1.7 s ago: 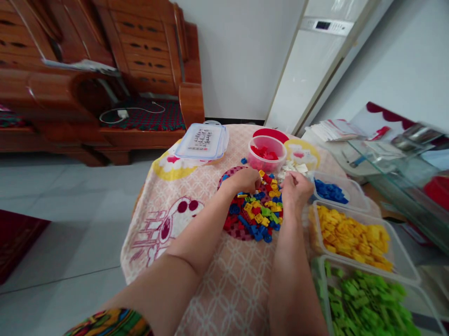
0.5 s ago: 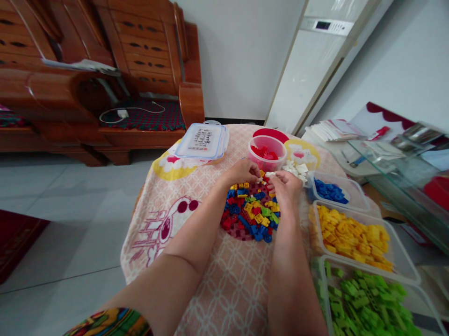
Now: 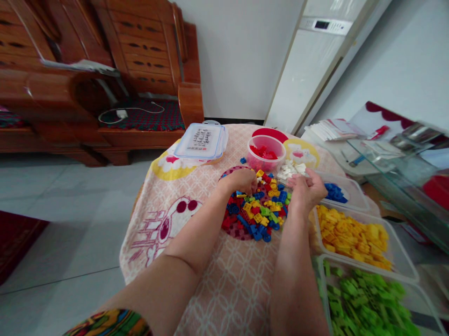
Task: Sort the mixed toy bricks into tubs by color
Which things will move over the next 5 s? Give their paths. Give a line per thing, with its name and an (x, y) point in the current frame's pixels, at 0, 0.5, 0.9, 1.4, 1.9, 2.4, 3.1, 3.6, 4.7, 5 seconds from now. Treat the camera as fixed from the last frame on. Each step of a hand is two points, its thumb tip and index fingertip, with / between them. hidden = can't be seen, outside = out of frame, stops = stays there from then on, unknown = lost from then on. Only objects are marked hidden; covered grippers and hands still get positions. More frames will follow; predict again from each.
small white toy brick: hidden hidden hidden hidden (257, 181) (259, 180) (265, 173) hidden hidden hidden
left hand: (247, 195)/(251, 196) (249, 196)/(250, 196) (254, 178)/(255, 178) (262, 176)/(257, 177) (255, 170)/(257, 172) (260, 180)/(258, 179) (262, 174)/(262, 175) (261, 173)/(267, 171) (246, 166)/(247, 166) (257, 169)/(262, 170)
right hand: (298, 175)/(305, 167) (294, 174)/(295, 167) (271, 176)/(268, 174) (258, 179)/(258, 179) (292, 173)/(291, 171) (289, 174)/(287, 169) (280, 173)/(277, 170) (294, 171)/(293, 169) (264, 180)/(259, 173) (261, 184)/(256, 180)

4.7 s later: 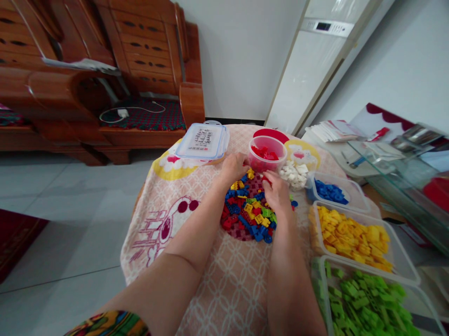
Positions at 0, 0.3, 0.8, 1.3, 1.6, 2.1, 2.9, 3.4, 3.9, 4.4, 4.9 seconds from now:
left hand: (247, 167)/(248, 167) (258, 169)/(263, 171) (269, 182)/(277, 181) (276, 186)/(277, 182) (274, 181)/(275, 185) (272, 172)/(281, 171) (255, 178)/(257, 177) (257, 175)/(260, 178) (256, 177)/(259, 180) (252, 171)/(257, 172) (255, 179)/(259, 180)
right hand: (266, 181)/(260, 174) (262, 185)/(257, 180) (286, 181)/(280, 177) (286, 182)/(280, 177) (291, 181)/(286, 174) (297, 180)/(293, 173) (274, 182)/(267, 177) (274, 182)/(267, 174) (268, 184)/(264, 184) (259, 183)/(257, 178) (294, 176)/(294, 168)

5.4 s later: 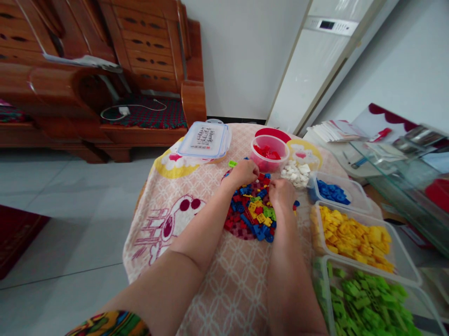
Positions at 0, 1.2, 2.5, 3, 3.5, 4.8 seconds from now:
left hand: (253, 177)/(258, 179) (259, 176)/(263, 175) (255, 178)/(256, 177) (254, 179)/(256, 178) (266, 175)/(266, 178) (253, 185)/(250, 185)
right hand: (273, 185)/(269, 187) (282, 175)/(278, 171) (301, 176)/(303, 169) (293, 175)/(290, 170) (272, 178)/(270, 171) (301, 177)/(303, 168)

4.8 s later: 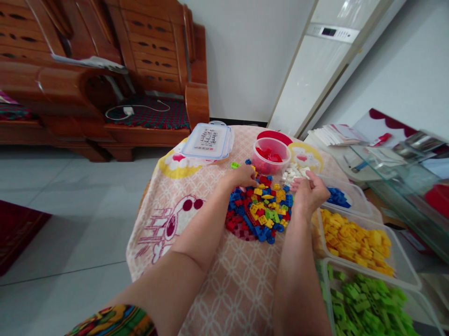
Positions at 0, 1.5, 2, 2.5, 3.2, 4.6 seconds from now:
clear tub of white bricks: (297, 174) (297, 174) (297, 174) (297, 174) (297, 174) (306, 159)
left hand: (254, 186)/(252, 186) (256, 169)/(257, 170) (254, 164)/(254, 165) (274, 175)/(276, 178) (273, 191)/(276, 187) (246, 164)/(247, 166)
right hand: (303, 179)/(304, 171) (280, 199)/(276, 206) (280, 187)/(273, 184) (296, 198)/(293, 192) (280, 193)/(274, 187) (297, 178)/(294, 173)

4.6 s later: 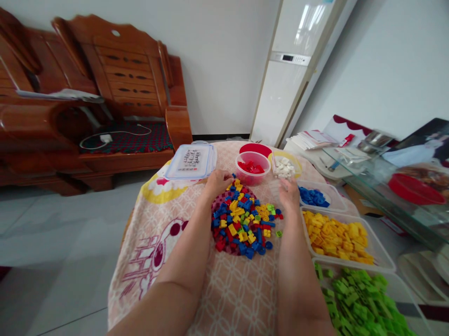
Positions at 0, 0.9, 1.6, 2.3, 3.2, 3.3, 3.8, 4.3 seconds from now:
clear tub of blue bricks: (316, 197) (302, 194) (285, 190) stops
blue toy brick: hidden hidden hidden hidden (252, 194) (252, 190) (260, 188) hidden
left hand: (231, 179)/(232, 181) (230, 178)/(232, 177) (230, 178)/(233, 176) (235, 178)/(238, 177) (248, 195)/(254, 194) (249, 188)/(253, 188) (260, 185)/(263, 181) (258, 185)/(259, 185)
right hand: (279, 186)/(277, 181) (278, 197)/(273, 191) (286, 200)/(281, 202) (281, 195)/(278, 193) (278, 191)/(274, 189) (273, 190)/(269, 189) (264, 188)/(262, 188) (283, 183)/(284, 187)

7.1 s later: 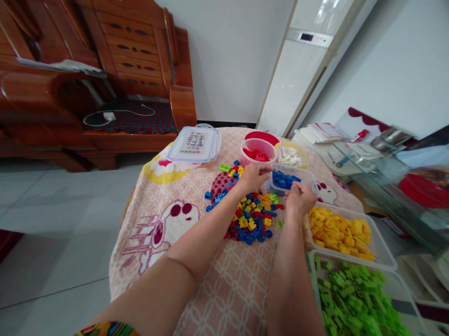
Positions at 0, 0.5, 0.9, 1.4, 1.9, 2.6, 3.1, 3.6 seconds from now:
small blue toy brick: (236, 163) (236, 163) (237, 164) (253, 169) (276, 176) hidden hidden hidden
left hand: (267, 175)/(272, 171) (234, 166)/(239, 157) (236, 169)/(239, 163) (237, 173)/(242, 173) (268, 178)/(277, 178) (236, 180)/(241, 179) (238, 182)/(240, 181) (236, 177)/(237, 179)

